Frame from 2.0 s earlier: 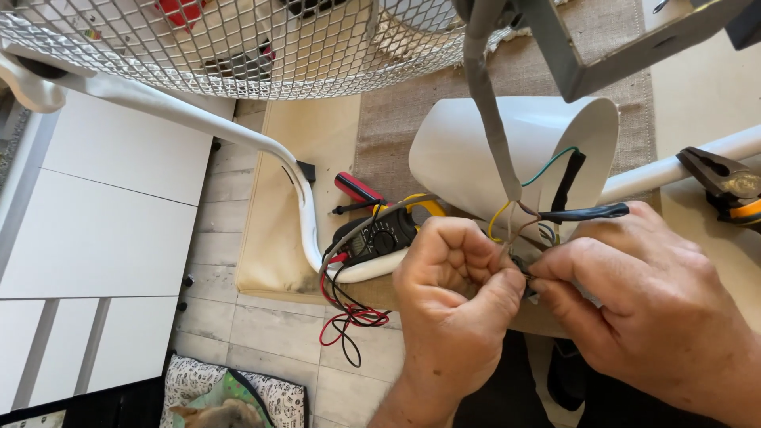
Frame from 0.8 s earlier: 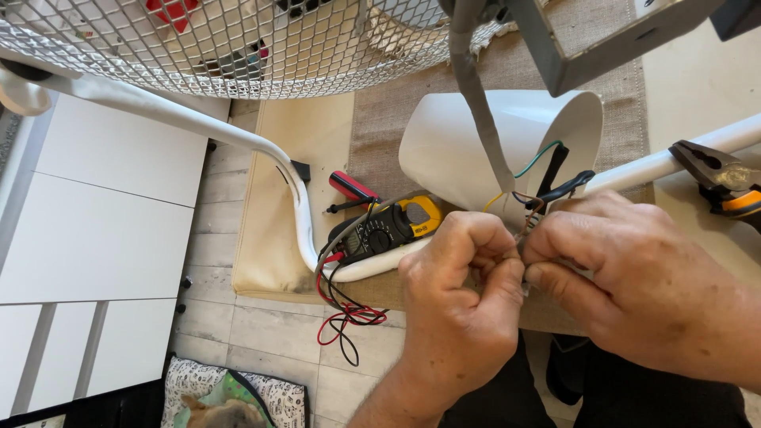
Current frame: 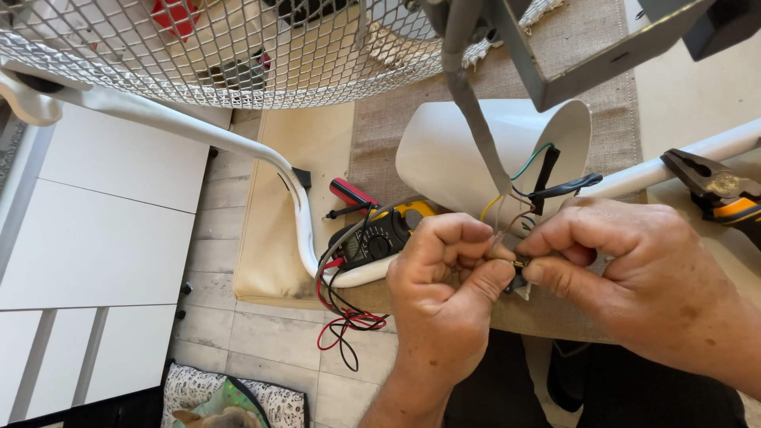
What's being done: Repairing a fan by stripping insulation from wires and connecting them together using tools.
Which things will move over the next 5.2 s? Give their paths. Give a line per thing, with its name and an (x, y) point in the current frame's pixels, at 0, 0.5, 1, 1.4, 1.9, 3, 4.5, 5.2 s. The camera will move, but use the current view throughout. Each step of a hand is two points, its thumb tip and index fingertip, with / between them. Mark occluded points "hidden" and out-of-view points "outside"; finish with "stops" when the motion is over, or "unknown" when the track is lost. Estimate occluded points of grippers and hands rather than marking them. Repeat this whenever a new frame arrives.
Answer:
fan cable with coloured wire ends: (509, 214) (507, 214) (505, 215) (505, 216) (516, 208) (553, 213) (560, 209) (524, 214)
left hand: (512, 262)/(486, 238) (504, 256)/(486, 240) (501, 255)/(483, 244) (501, 257)/(484, 251) (527, 263)/(549, 235) (516, 240)/(532, 236) (525, 252)/(536, 261) (531, 268)/(536, 286)
right hand: (531, 270)/(529, 254) (525, 267)/(531, 262) (533, 266)/(530, 257) (537, 261)/(526, 260) (567, 264)/(559, 250) (631, 261)/(612, 240) (622, 267)/(613, 266) (594, 271)/(580, 288)

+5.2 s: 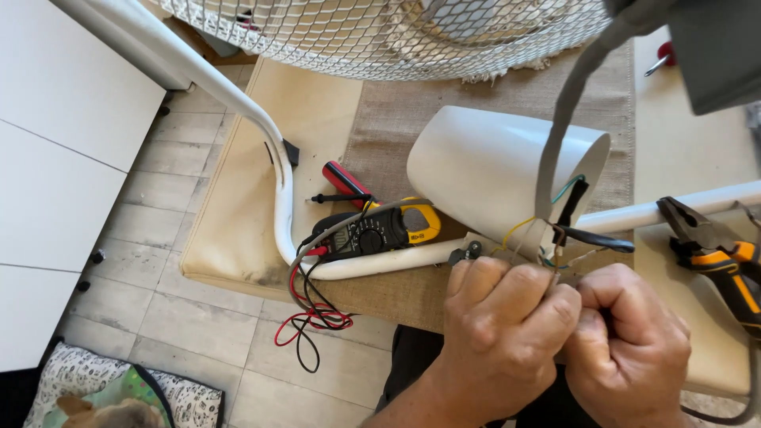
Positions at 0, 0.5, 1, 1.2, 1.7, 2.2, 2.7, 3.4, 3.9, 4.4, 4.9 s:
orange and black pliers: (713, 256) (713, 256) (712, 259) (742, 255) (691, 338) (637, 311) (632, 301) (627, 306) (626, 298) stops
fan cable with coloured wire ends: (542, 235) (540, 230) (551, 227) (549, 226) (563, 225) (558, 227) (559, 228) (559, 228) (561, 227) (559, 229) (556, 231)
left hand: (565, 290)/(558, 310) (543, 292)/(569, 291) (566, 289)/(577, 283) (570, 286)/(581, 282) (586, 288)/(592, 290) (581, 283)/(586, 289) (585, 283)/(584, 290) (586, 285)/(583, 286) (583, 280)/(582, 290) (577, 278)/(579, 288) (566, 282)/(578, 289)
right hand: (591, 303)/(576, 317) (692, 317)/(726, 290) (718, 295)/(760, 299) (719, 299)/(742, 302) (699, 335)/(745, 339) (680, 305)/(696, 305) (659, 300)/(688, 296) (669, 301)/(685, 297) (654, 300)/(683, 287) (665, 297)/(683, 292) (675, 291)/(681, 290)

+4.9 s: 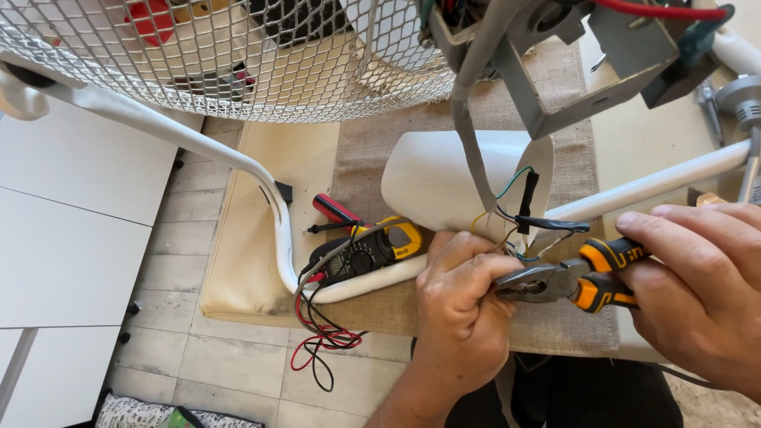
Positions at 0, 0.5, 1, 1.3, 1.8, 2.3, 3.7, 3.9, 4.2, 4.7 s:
orange and black pliers: (583, 277) (579, 275) (580, 272) (580, 271) (578, 273) (624, 248) hidden (642, 272) (647, 273) (665, 320)
left hand: (515, 270)/(524, 274) (507, 279)/(524, 275) (513, 270)/(522, 273) (521, 267)/(522, 273) (525, 268)/(522, 270) (522, 267)/(520, 275) (523, 271)/(525, 277) (530, 274)/(528, 280) (547, 276)/(545, 282) (549, 276)/(547, 280)
right hand: (620, 264)/(630, 262) (618, 262)/(627, 264) (620, 256)/(632, 258) (621, 249)/(641, 257) (610, 256)/(653, 258) (598, 274)/(648, 269) unknown

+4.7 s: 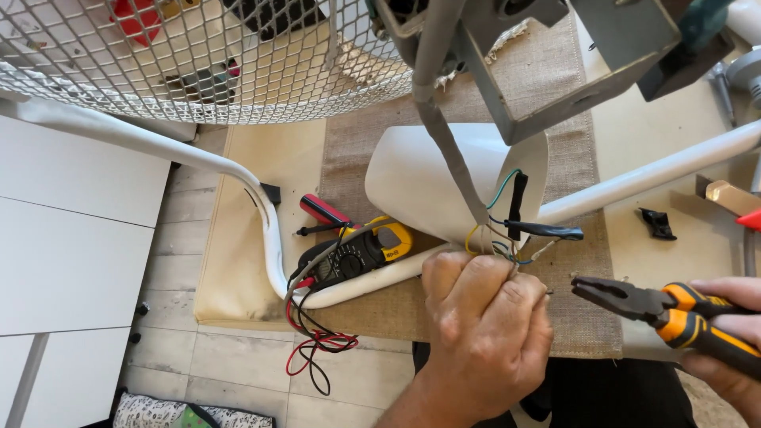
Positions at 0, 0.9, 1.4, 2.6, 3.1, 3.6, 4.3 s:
orange and black pliers: (671, 316) (592, 300) (586, 309) (574, 310) (570, 312) (578, 312) (576, 297)
fan cable with coloured wire ends: (492, 237) (484, 234) (478, 240) (472, 248) (473, 249) (475, 246) (481, 236)
left hand: (538, 290)/(536, 293) (518, 287)/(527, 288) (518, 296)/(521, 291) (518, 288)/(516, 295) (515, 287)/(516, 295) (521, 299)/(516, 296) (521, 291)/(515, 292)
right hand: (692, 350)/(690, 326) (605, 326)/(610, 285) (615, 325)/(604, 296) (626, 318)/(596, 298) (612, 308)/(607, 312) (597, 319)/(634, 315) (590, 306)/(629, 305)

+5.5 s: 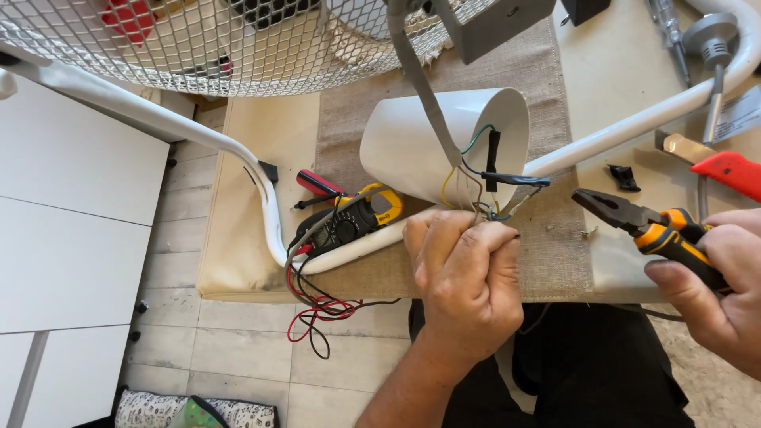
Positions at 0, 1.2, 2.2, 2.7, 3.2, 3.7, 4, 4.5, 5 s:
orange and black pliers: (658, 234) (616, 185) stops
fan cable with coloured wire ends: (467, 183) (468, 190) (434, 206) (436, 223) (437, 221) (437, 218) (438, 216) (441, 215) (446, 216)
left hand: (506, 230)/(512, 237) (497, 244)/(498, 207) (460, 263)/(459, 224) (458, 260)/(427, 209) (459, 257)/(411, 215) (457, 257)/(413, 217) (456, 256)/(414, 216) (462, 254)/(429, 212) (464, 248)/(449, 209)
right hand: (652, 263)/(712, 277) (537, 222)/(527, 218) (477, 248)/(468, 245) (469, 268)/(472, 256) (468, 270)/(470, 257) (471, 267)/(474, 252) (472, 264)/(474, 252) (468, 264)/(476, 257) (472, 268)/(484, 270)

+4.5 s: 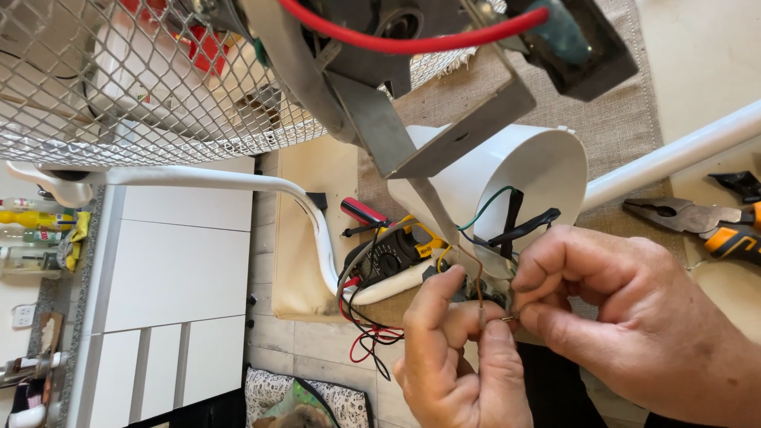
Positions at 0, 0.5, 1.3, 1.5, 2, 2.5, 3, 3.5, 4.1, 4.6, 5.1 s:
fan cable with coloured wire ends: (477, 264) (482, 267) (485, 261) (489, 262) (488, 258) (488, 254) (494, 252) (516, 234) (512, 224) (500, 234) (502, 229)
left hand: (498, 321)/(457, 270) (497, 319)/(478, 271) (490, 319)/(458, 253) (492, 317)/(460, 252) (487, 316)/(453, 249) (495, 311)/(472, 290) (513, 310)/(505, 315) (561, 305)/(552, 304) (554, 282)/(542, 277) (525, 302)/(524, 282) (541, 266)/(539, 251)
right hand: (517, 315)/(527, 307) (523, 319)/(536, 324) (522, 312)/(548, 326) (522, 313)/(547, 323) (516, 309)/(545, 318) (528, 308)/(528, 294) (546, 308)/(545, 295) (585, 291)/(586, 286) (575, 291)/(564, 272) (577, 271)/(564, 259) (603, 252)/(593, 245)

